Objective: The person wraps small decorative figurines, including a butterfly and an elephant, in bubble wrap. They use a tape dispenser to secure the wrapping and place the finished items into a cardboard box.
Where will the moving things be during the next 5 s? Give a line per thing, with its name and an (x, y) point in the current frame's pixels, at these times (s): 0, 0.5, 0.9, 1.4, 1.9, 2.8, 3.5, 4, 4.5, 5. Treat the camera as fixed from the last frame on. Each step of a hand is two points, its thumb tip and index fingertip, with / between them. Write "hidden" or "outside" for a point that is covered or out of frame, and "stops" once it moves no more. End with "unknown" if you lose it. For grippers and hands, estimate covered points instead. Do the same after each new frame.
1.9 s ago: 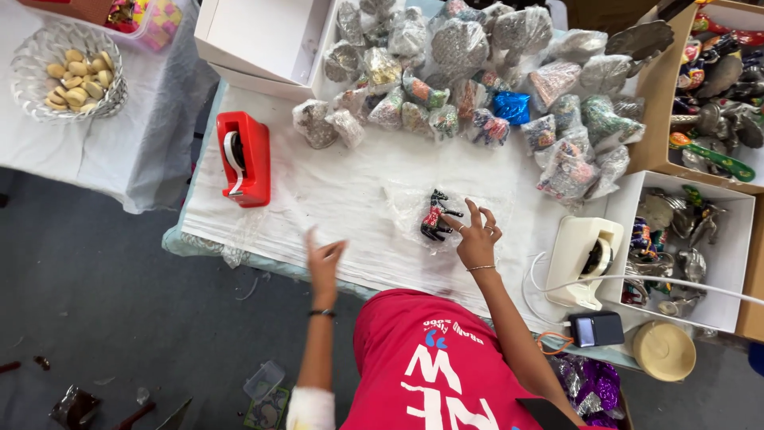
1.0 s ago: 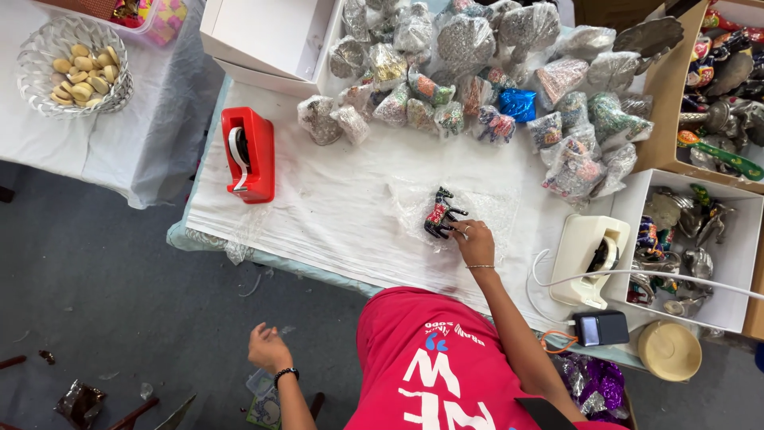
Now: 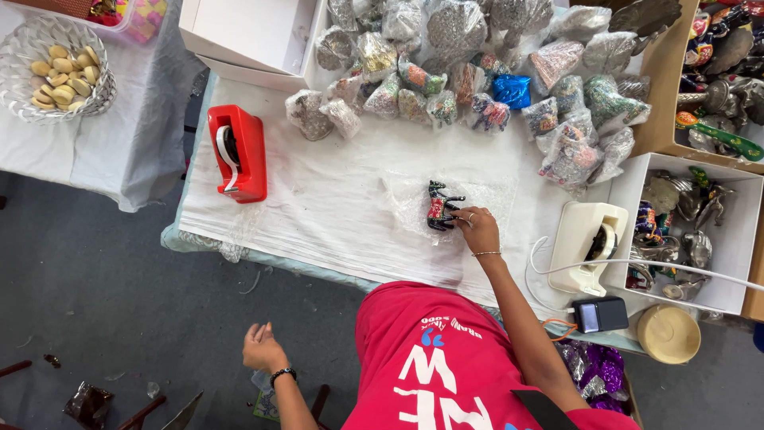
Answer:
black and red horse figurine: (438, 207) (438, 208) (441, 209) (434, 205) (442, 212) (437, 230) (450, 223) (454, 218) (448, 222) (444, 238)
clear bubble wrap sheet: (448, 209) (448, 209) (461, 205) (425, 195) (430, 203) (448, 207) (458, 204) (456, 203) (451, 227) (453, 224)
left hand: (263, 327)/(255, 326) (370, 213)/(349, 204) (447, 212)/(426, 199) (424, 200)/(430, 203) (431, 199)/(431, 200) (453, 214)/(444, 206) (448, 205)/(447, 199) (446, 243)/(446, 235) (428, 282)/(436, 282) (422, 279)/(434, 279)
right hand: (454, 221)/(452, 212) (478, 218)/(517, 197) (472, 218)/(484, 197) (425, 218)/(438, 192) (456, 227)/(449, 209) (461, 214)/(469, 193) (466, 205)/(473, 204) (477, 220)/(474, 230) (459, 232)/(454, 211) (450, 243)/(447, 230)

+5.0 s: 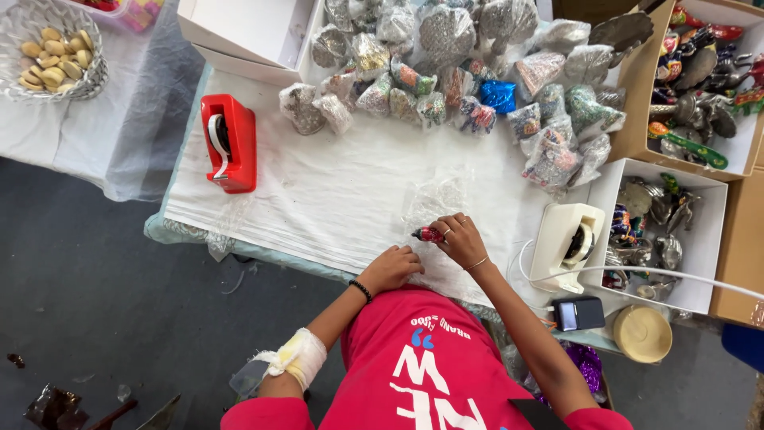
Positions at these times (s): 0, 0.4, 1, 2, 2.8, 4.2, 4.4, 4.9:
left hand: (409, 276)/(420, 276) (423, 254)/(422, 248) (420, 224)/(420, 221) (433, 245)/(436, 223) (433, 235)/(426, 229) (428, 233)/(426, 222) (427, 228)/(421, 214) (433, 205)/(433, 195)
right hand: (436, 241)/(433, 227) (441, 240)/(438, 223) (456, 232)/(459, 231) (447, 250)/(445, 233) (446, 250)/(443, 239) (448, 227)/(446, 211) (445, 234)/(439, 216) (451, 205)/(452, 196)

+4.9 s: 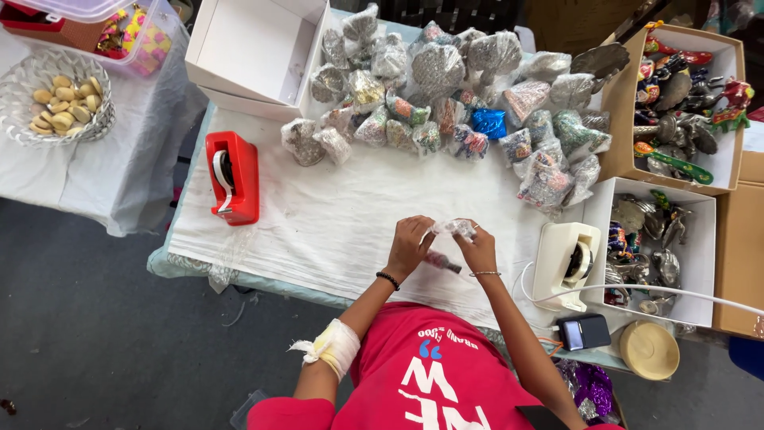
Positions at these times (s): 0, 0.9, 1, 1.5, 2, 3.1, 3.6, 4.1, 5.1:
clear bubble wrap sheet: (446, 239) (446, 245) (445, 243) (441, 236) (441, 235) (427, 225) (417, 223) (430, 239) (440, 224)
left hand: (435, 233)/(434, 223) (449, 210)/(444, 203) (448, 206)/(445, 197) (444, 195)/(437, 195) (434, 187)/(426, 179) (409, 184)/(404, 185) (389, 181)/(389, 180) (406, 318)/(412, 296) (425, 275)/(435, 261)
right hand: (452, 233)/(452, 223) (459, 211)/(458, 213) (461, 211)/(459, 212) (465, 211)/(462, 213) (467, 198)/(463, 200) (415, 241)/(427, 213) (417, 244)/(428, 216) (457, 312)/(454, 293) (451, 273)/(451, 261)

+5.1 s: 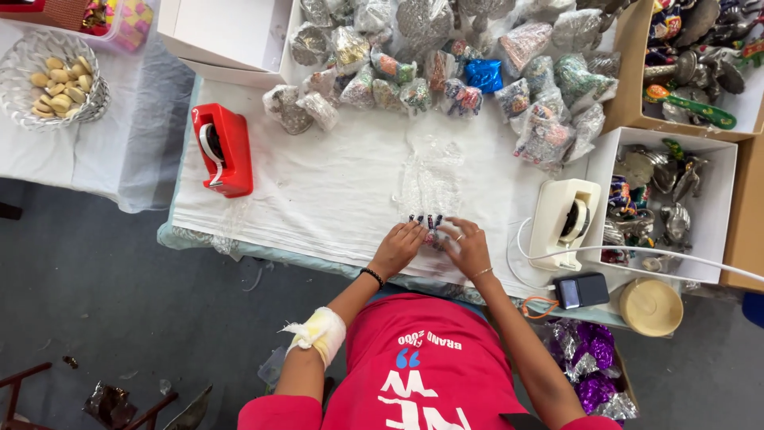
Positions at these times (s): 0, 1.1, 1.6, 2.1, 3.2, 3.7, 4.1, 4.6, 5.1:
black and red horse figurine: (430, 232) (431, 190) (431, 182) (418, 186) (405, 199) (404, 185) (423, 190) (424, 190) (428, 194)
clear bubble wrap sheet: (431, 191) (436, 184) (436, 185) (419, 191) (407, 203) (410, 180) (431, 188) stops
left hand: (417, 243)/(426, 228) (414, 167)/(407, 159) (428, 190)/(438, 146) (399, 192)/(406, 189) (401, 210)/(401, 180) (403, 188)/(405, 184) (426, 202)/(423, 191) (416, 198)/(424, 197) (417, 202)/(426, 202)
right hand: (442, 241)/(442, 228) (451, 187)/(454, 179) (443, 178)/(448, 170) (433, 212)/(422, 206) (570, 251)/(560, 253) (559, 275)/(565, 278) (454, 229)/(453, 233) (436, 202)/(448, 205) (452, 199)/(462, 191)

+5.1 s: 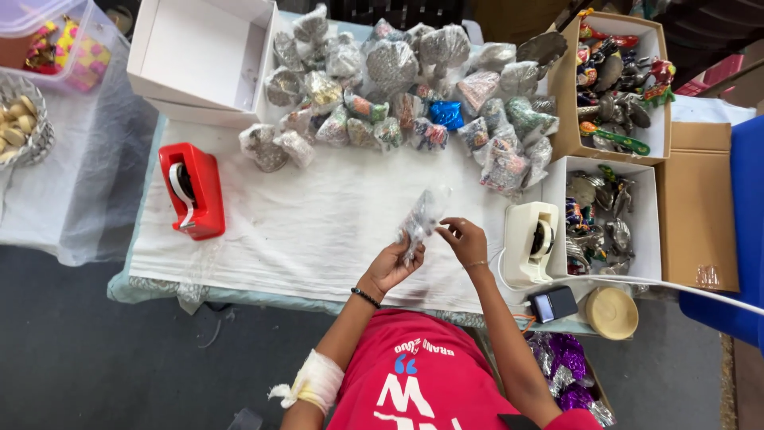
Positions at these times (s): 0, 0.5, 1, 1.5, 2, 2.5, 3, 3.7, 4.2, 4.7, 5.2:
black and red horse figurine: (418, 226) (438, 241) (427, 236) (416, 239) (415, 240) (413, 234) (411, 223) (415, 229) (425, 243) (426, 242) (415, 242)
clear bubble wrap sheet: (421, 221) (438, 242) (428, 237) (416, 239) (417, 240) (416, 234) (413, 224) (416, 229) (425, 243) (426, 242) (417, 241)
left hand: (406, 234)/(414, 234) (425, 250)/(428, 228) (430, 240)/(428, 225) (417, 231)/(417, 227) (423, 237)/(422, 231) (418, 231)/(419, 224) (418, 229)/(414, 219) (413, 228)/(409, 216) (422, 246)/(427, 231) (418, 244)/(420, 208) (414, 224)/(418, 210)
right hand: (438, 229)/(445, 222) (443, 235)/(439, 230) (443, 234)/(446, 228) (428, 273)/(418, 235) (551, 271)/(544, 265) (549, 273)/(544, 271) (473, 290)/(471, 292) (421, 248)/(429, 264) (429, 232)/(428, 218) (432, 246)/(421, 234) (526, 278)/(523, 269)

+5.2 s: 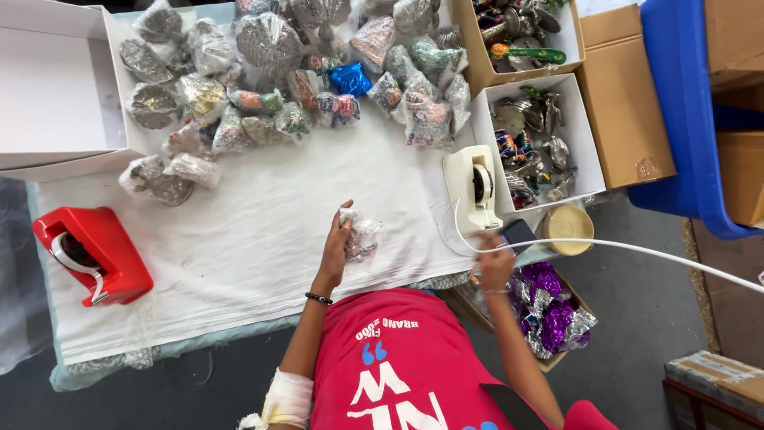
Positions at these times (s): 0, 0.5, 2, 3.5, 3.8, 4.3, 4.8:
black and red horse figurine: (357, 236) (355, 247) (370, 242) (386, 250) (388, 240) (388, 234) (373, 219)
clear bubble wrap sheet: (359, 235) (356, 247) (372, 238) (385, 249) (388, 237) (387, 231) (372, 218)
left hand: (350, 220)/(352, 201) (352, 233)/(347, 210) (353, 228)/(358, 209) (374, 233)/(387, 243) (377, 232)/(385, 234) (393, 236)/(392, 223) (377, 222)/(372, 207)
right hand: (478, 239)/(473, 231) (503, 232)/(496, 235) (363, 243)/(378, 261) (407, 249)/(391, 246) (406, 245)/(397, 241) (405, 244)/(401, 236) (502, 222)/(501, 220)

